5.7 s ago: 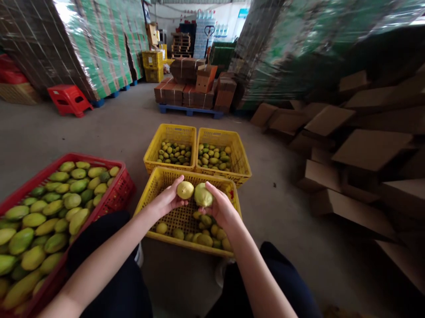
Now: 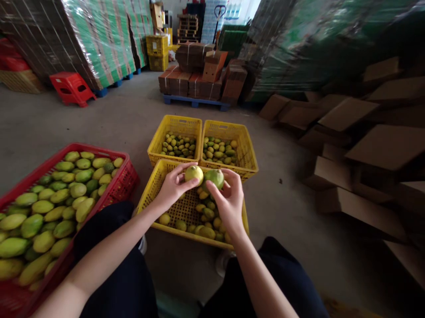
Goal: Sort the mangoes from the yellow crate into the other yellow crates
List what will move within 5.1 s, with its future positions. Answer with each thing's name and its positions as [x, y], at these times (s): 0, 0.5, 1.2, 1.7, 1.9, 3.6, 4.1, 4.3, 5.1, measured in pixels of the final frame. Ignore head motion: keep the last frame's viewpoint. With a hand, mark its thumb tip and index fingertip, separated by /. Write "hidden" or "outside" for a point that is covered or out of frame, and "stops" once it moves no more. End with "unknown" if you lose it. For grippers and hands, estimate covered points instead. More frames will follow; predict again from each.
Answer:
small yellow mango: [194, 175] [191, 186] [183, 183] [181, 183] [181, 182] [189, 266] hidden hidden hidden
green mango: [214, 179] [211, 190] [210, 191] [213, 192] [216, 191] [230, 190] [229, 201] [211, 222] hidden
left hand: [199, 179]/[197, 166] [190, 174]/[197, 183] [180, 169]/[188, 174] [182, 172]/[191, 176] [181, 171]/[190, 173] [208, 252]/[200, 255] [175, 181]/[180, 184] [182, 207]/[183, 212] [157, 219]/[157, 217]
right hand: [209, 183]/[218, 173] [212, 175]/[204, 183] [215, 179]/[208, 179] [215, 178]/[209, 180] [220, 177]/[211, 175] [234, 181]/[232, 173] [232, 192]/[229, 185] [210, 213]/[206, 208] [221, 194]/[215, 190]

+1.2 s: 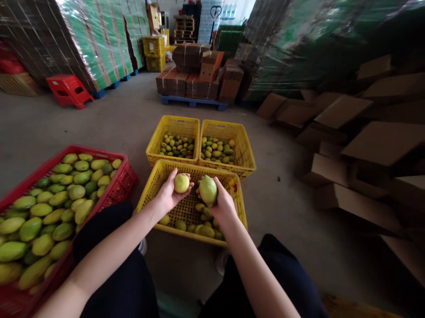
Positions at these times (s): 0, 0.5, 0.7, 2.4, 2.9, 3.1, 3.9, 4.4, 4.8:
small yellow mango: [181, 183] [179, 183] [179, 182] [188, 265] hidden hidden hidden hidden hidden
green mango: [208, 190] [211, 191] [214, 190] [228, 188] [228, 200] [210, 221] hidden hidden hidden
yellow-green mango: hidden hidden hidden [158, 204] [158, 204] [158, 204] [158, 204] [165, 201] [169, 199]
left hand: [179, 169]/[186, 174] [180, 172]/[189, 175] [179, 170]/[188, 172] [207, 250]/[200, 253] [173, 181]/[179, 184] [181, 207]/[182, 212] [156, 219]/[156, 217] [168, 206]/[167, 201] [168, 207]/[170, 201]
right hand: [213, 178]/[206, 178] [213, 176]/[207, 179] [217, 176]/[208, 174] [231, 179]/[229, 171] [230, 191]/[227, 183] [209, 211]/[205, 207] [220, 193]/[214, 188] [232, 197]/[229, 196] [241, 195]/[239, 195]

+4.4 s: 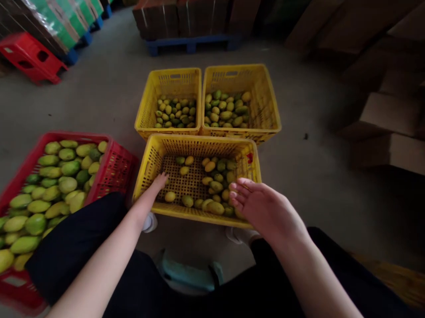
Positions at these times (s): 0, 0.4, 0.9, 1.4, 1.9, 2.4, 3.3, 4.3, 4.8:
yellow-green mango: [165, 183] [171, 178] [149, 183] [126, 173] [134, 174] [156, 170] [178, 159] [179, 167] [179, 174]
yellow-green mango with dark spot: [187, 201] [187, 201] [187, 201] [189, 203] [180, 178] [206, 201] [211, 164] [216, 171] [207, 173]
left hand: [172, 185]/[170, 180] [172, 186]/[174, 179] [149, 158]/[159, 165] [127, 162]/[133, 160] [134, 162]/[141, 159] [153, 158]/[158, 153] [192, 167]/[184, 150] [195, 185]/[191, 149] [183, 153]/[193, 156]
right hand: [246, 182]/[242, 180] [261, 179]/[257, 179] [218, 189]/[214, 189] [180, 194]/[183, 191] [178, 183]/[183, 178] [189, 199]/[198, 177] [188, 171]/[201, 157] [189, 184]/[209, 153] [204, 157]/[201, 156]

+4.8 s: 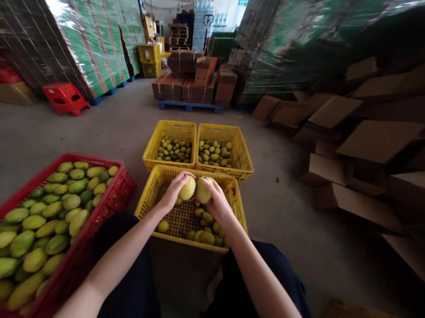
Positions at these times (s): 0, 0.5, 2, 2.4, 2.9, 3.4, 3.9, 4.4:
yellow-green mango: [187, 187] [185, 181] [185, 190] [182, 177] [178, 188] [180, 182] stops
yellow-green mango with dark spot: [203, 190] [205, 189] [197, 183] [184, 194] [195, 189] [201, 187] [205, 189] [208, 192]
left hand: [190, 175]/[194, 179] [182, 173]/[189, 171] [182, 177]/[191, 171] [172, 167]/[185, 167] [176, 174]/[186, 182] [174, 173]/[183, 172] [180, 173]/[189, 174] [182, 172]/[188, 170]
right hand: [202, 179]/[199, 180] [205, 177]/[202, 182] [176, 196]/[186, 177] [177, 204]/[182, 183] [190, 195]/[194, 178] [204, 178]/[201, 181] [208, 181]/[201, 182] [211, 182]/[205, 182]

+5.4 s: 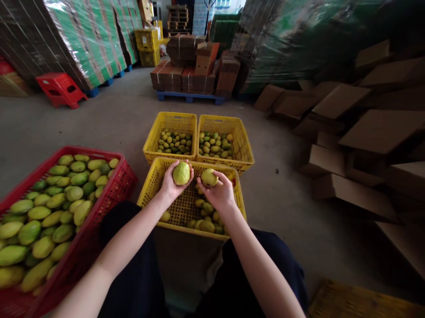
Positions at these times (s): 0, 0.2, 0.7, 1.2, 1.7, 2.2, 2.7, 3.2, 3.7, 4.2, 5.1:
yellow-green mango: [181, 173] [183, 174] [188, 172] [189, 171] [188, 168] [191, 187] [190, 181] [181, 179] [186, 183] [186, 180] [182, 177]
yellow-green mango with dark spot: [209, 178] [209, 178] [209, 178] [207, 176] [208, 174] [208, 185] [209, 184] [205, 183] [199, 214] [196, 212] [211, 189]
left hand: [180, 162]/[186, 159] [181, 164]/[186, 160] [183, 166]/[190, 163] [187, 165]/[191, 163] [197, 181]/[187, 156] [187, 195]/[198, 177] [196, 193]/[192, 174] [179, 167]/[188, 168] [182, 171]/[188, 171] [182, 171]/[186, 172] [178, 166]/[186, 166]
right hand: [211, 172]/[212, 170] [212, 171]/[208, 172] [213, 171]/[201, 174] [211, 169]/[200, 173] [199, 185]/[210, 164] [212, 193]/[205, 174] [200, 189]/[207, 176] [209, 180]/[206, 173] [197, 191]/[195, 192] [197, 202]/[193, 200] [214, 179]/[205, 179]

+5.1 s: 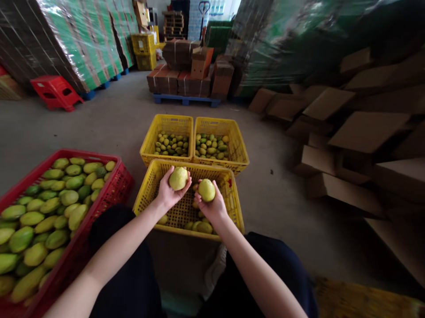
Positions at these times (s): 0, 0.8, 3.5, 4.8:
yellow-green mango: [178, 178] [158, 169] hidden hidden
yellow-green mango with dark spot: [207, 190] [177, 132] hidden hidden
large yellow mango: hidden hidden [208, 206] [219, 216]
left hand: [174, 168]/[183, 168] [155, 159]/[159, 158] [206, 198]/[206, 204] [199, 206]/[196, 206]
right hand: [210, 180]/[201, 180] [180, 171]/[176, 174] [215, 205]/[216, 193] [229, 220]/[219, 210]

